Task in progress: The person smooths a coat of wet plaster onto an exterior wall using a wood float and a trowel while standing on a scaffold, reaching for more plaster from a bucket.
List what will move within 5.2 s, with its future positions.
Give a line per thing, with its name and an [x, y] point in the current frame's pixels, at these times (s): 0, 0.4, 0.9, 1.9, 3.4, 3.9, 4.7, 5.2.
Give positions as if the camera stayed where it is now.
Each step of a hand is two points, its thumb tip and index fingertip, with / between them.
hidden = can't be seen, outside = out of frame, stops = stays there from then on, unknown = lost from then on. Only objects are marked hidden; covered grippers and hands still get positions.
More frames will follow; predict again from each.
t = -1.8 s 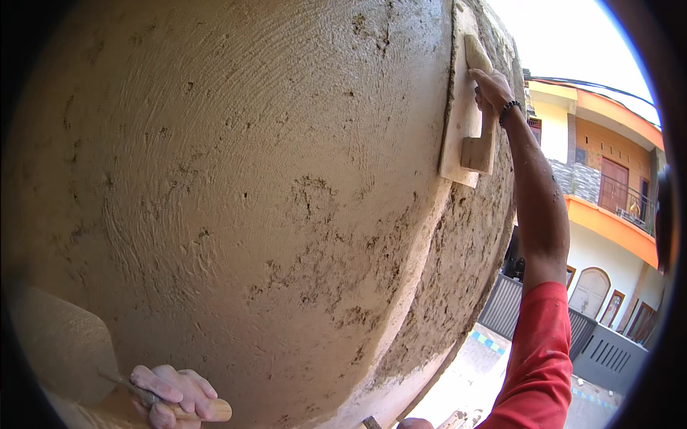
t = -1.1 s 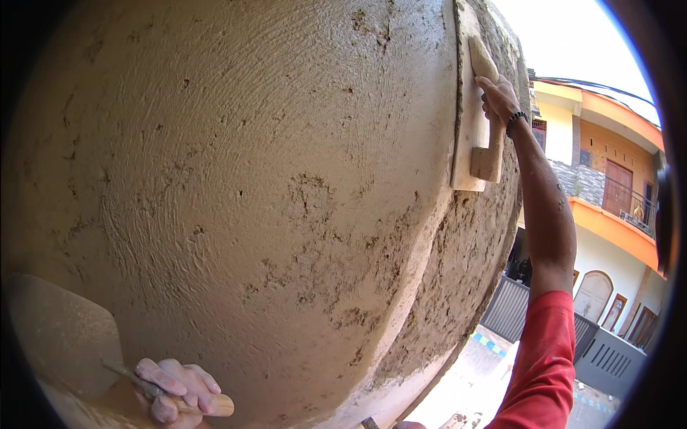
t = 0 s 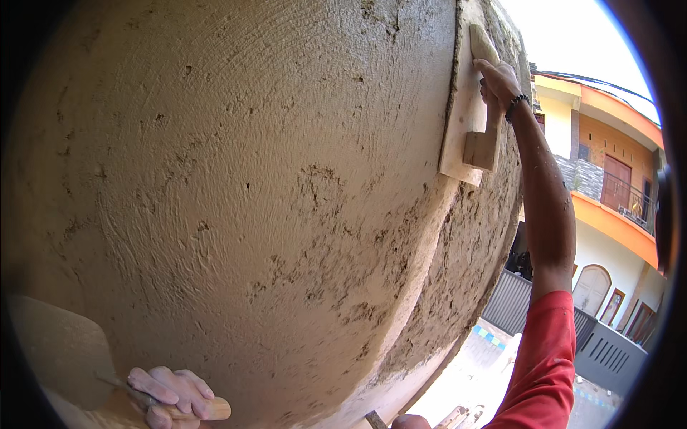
wooden plastering float: [469, 94] [465, 91] [416, 163] [389, 127] [440, 111] [439, 157] [446, 145] [440, 28]
metal trowel with wooden handle: [99, 375] [102, 372] [124, 392] [100, 406] [83, 419] [93, 407] [157, 364] [105, 319]
left hand: [163, 416]/[162, 396] [161, 411]/[162, 392] [173, 421]/[173, 405] outside/[172, 424] outside outside/[162, 421] [232, 394]/[232, 382] [185, 362]/[190, 355]
right hand: [471, 68]/[479, 83] [465, 62]/[473, 71] [422, 170]/[431, 154] [400, 126]/[414, 124] [447, 104]/[455, 105] [453, 137]/[459, 146] [460, 141]/[463, 136] outside/[453, 11]

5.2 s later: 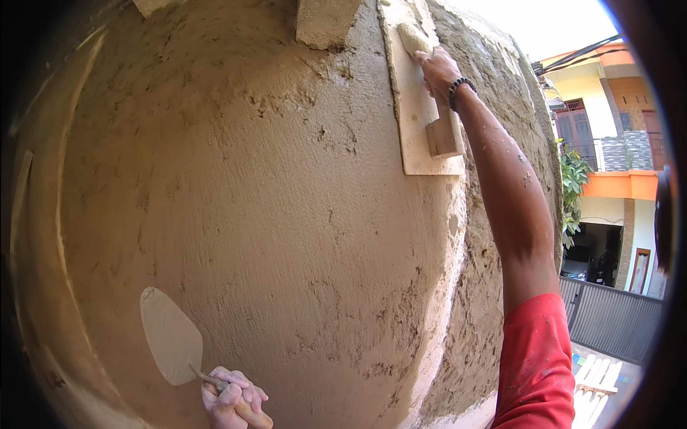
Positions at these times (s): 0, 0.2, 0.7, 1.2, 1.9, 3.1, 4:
wooden plastering float: [421, 88] [415, 63] [414, 88] [397, 183] [337, 308] [467, 217] [468, 205]
metal trowel with wooden handle: [191, 364] [178, 335] [182, 353] [182, 390] [182, 402] [219, 399] [231, 399]
left hand: [232, 388]/[238, 386] [216, 363]/[222, 364] [221, 378]/[226, 377] [216, 413]/[223, 410] [224, 428]/[232, 420] [258, 426]/[265, 418] [270, 428]/[276, 419]
right hand: [415, 52]/[426, 61] [402, 22]/[413, 36] [397, 42]/[411, 58] [398, 152]/[411, 158] [384, 354]/[393, 320] [469, 192]/[482, 193] [469, 171]/[481, 173]

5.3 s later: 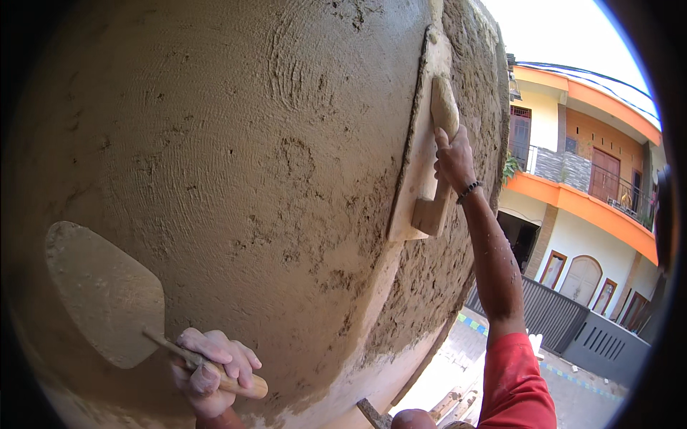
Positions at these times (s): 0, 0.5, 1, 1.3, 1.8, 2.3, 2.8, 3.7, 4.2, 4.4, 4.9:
wooden plastering float: [427, 139] [441, 81] [439, 122] [434, 98] [394, 214] [307, 335] [305, 295] [354, 118] [158, 165] [114, 247] [73, 148]
metal trowel with wooden handle: [142, 327] [144, 318] [117, 331] [138, 324] [148, 328] [154, 332] [120, 330] [85, 350] hidden hidden hidden
left hand: [209, 370]/[217, 355] [203, 358]/[210, 346] [182, 369]/[189, 352] [200, 366]/[208, 349] [211, 371]/[219, 354] [218, 381]/[228, 358] [188, 377]/[199, 354] [152, 391]/[164, 375] [116, 425]/[121, 404] [111, 427]/[115, 407] unknown
right hand: [440, 129]/[451, 134] [448, 48]/[454, 64] [451, 109]/[461, 117] [445, 65]/[452, 76] [402, 250]/[420, 231] [340, 372]/[344, 346] [335, 344]/[345, 313] [367, 123]/[374, 111] [153, 202]/[163, 148] [114, 279]/[95, 241] [33, 153]/[38, 123]

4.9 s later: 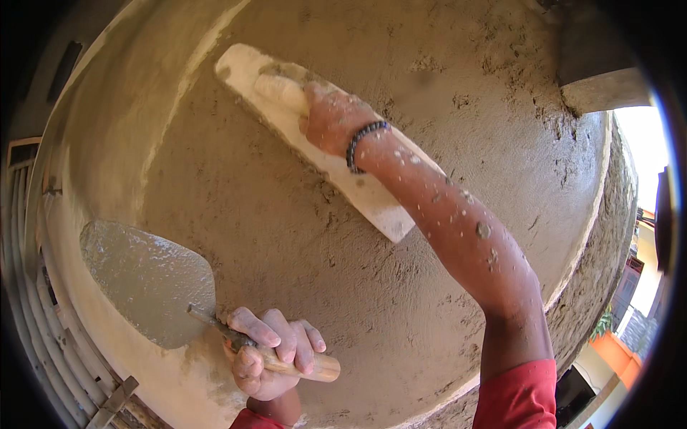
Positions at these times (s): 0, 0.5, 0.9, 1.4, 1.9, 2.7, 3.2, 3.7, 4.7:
wooden plastering float: [327, 137] [435, 111] [514, 190] [553, 280] [491, 362] outside hidden outside hidden
metal trowel with wooden handle: [189, 307] [167, 300] [209, 318] [313, 316] [370, 328] [439, 412] outside outside outside
left hand: [245, 359]/[267, 343] [210, 332]/[232, 323] [249, 341]/[275, 334] [339, 351]/[353, 340] [367, 352]/[389, 342] [452, 396]/[457, 391] outside outside outside
right hand: [309, 117]/[318, 94] [439, 90]/[454, 72] [529, 200]/[542, 188] [562, 286]/[564, 290] [479, 386]/[486, 383] outside unknown

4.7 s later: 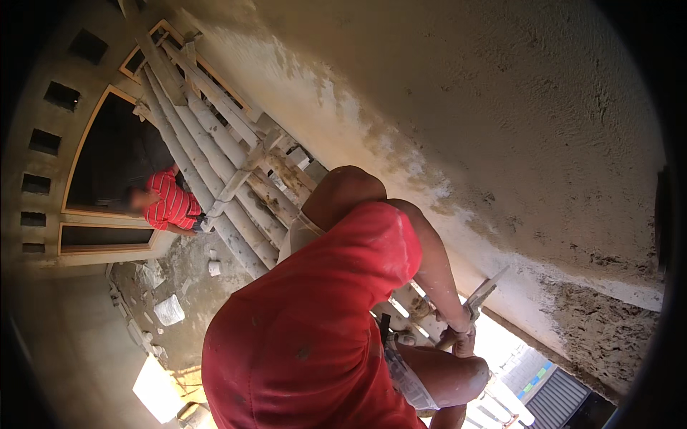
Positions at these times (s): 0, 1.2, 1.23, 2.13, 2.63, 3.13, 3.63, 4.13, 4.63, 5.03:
metal trowel with wooden handle: [479, 296] [363, 189] [357, 187] [314, 176] [295, 223] [282, 221] [315, 168] [314, 177] [311, 167] [296, 172]
bucket of wet plaster: hidden hidden hidden hidden hidden hidden [160, 215] [160, 215] [185, 240] [147, 221]
left hand: [456, 338]/[444, 332] [244, 265]/[248, 272] [243, 266]/[247, 272] [229, 242]/[241, 249] [233, 244]/[242, 251] [232, 242]/[241, 250] [236, 244]/[244, 250] [206, 264]/[186, 269] [188, 271]/[188, 283] [136, 250]/[131, 266]
right hand: [453, 325]/[455, 317] [385, 210]/[385, 201] [380, 208]/[380, 199] [336, 194]/[334, 188] [312, 212]/[316, 220] [292, 215]/[301, 223] [326, 176]/[330, 185] [327, 183]/[333, 192] [327, 174]/[329, 182] [310, 174]/[316, 186]

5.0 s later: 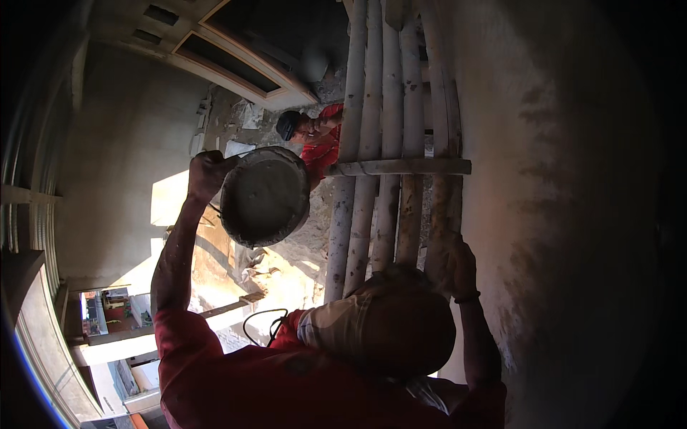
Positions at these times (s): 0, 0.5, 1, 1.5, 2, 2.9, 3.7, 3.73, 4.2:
metal trowel with wooden handle: [451, 223] [475, 259] [478, 269] [459, 250] [455, 258] [448, 272] [455, 271] [454, 271] [445, 259]
bucket of wet plaster: [265, 196] [383, 100] [410, 77] stops
bucket of wet plaster: hidden hidden hidden hidden hidden [315, 188] [308, 209] [308, 208] [272, 209]
left hand: [236, 158]/[220, 172] [365, 57]/[347, 59] [408, 58]/[395, 49] [366, 205]/[369, 176] [412, 181]/[410, 153] [304, 213]/[289, 200] [288, 194]/[281, 201] [288, 192]/[280, 200] [246, 175]/[232, 187]
right hand: [459, 241]/[452, 253] [472, 287]/[467, 290] [469, 299]/[469, 301] [452, 289]/[467, 279] [493, 303]/[507, 298] [453, 318]/[463, 309] [452, 309]/[460, 299] [452, 309]/[460, 299] [445, 299]/[453, 287]

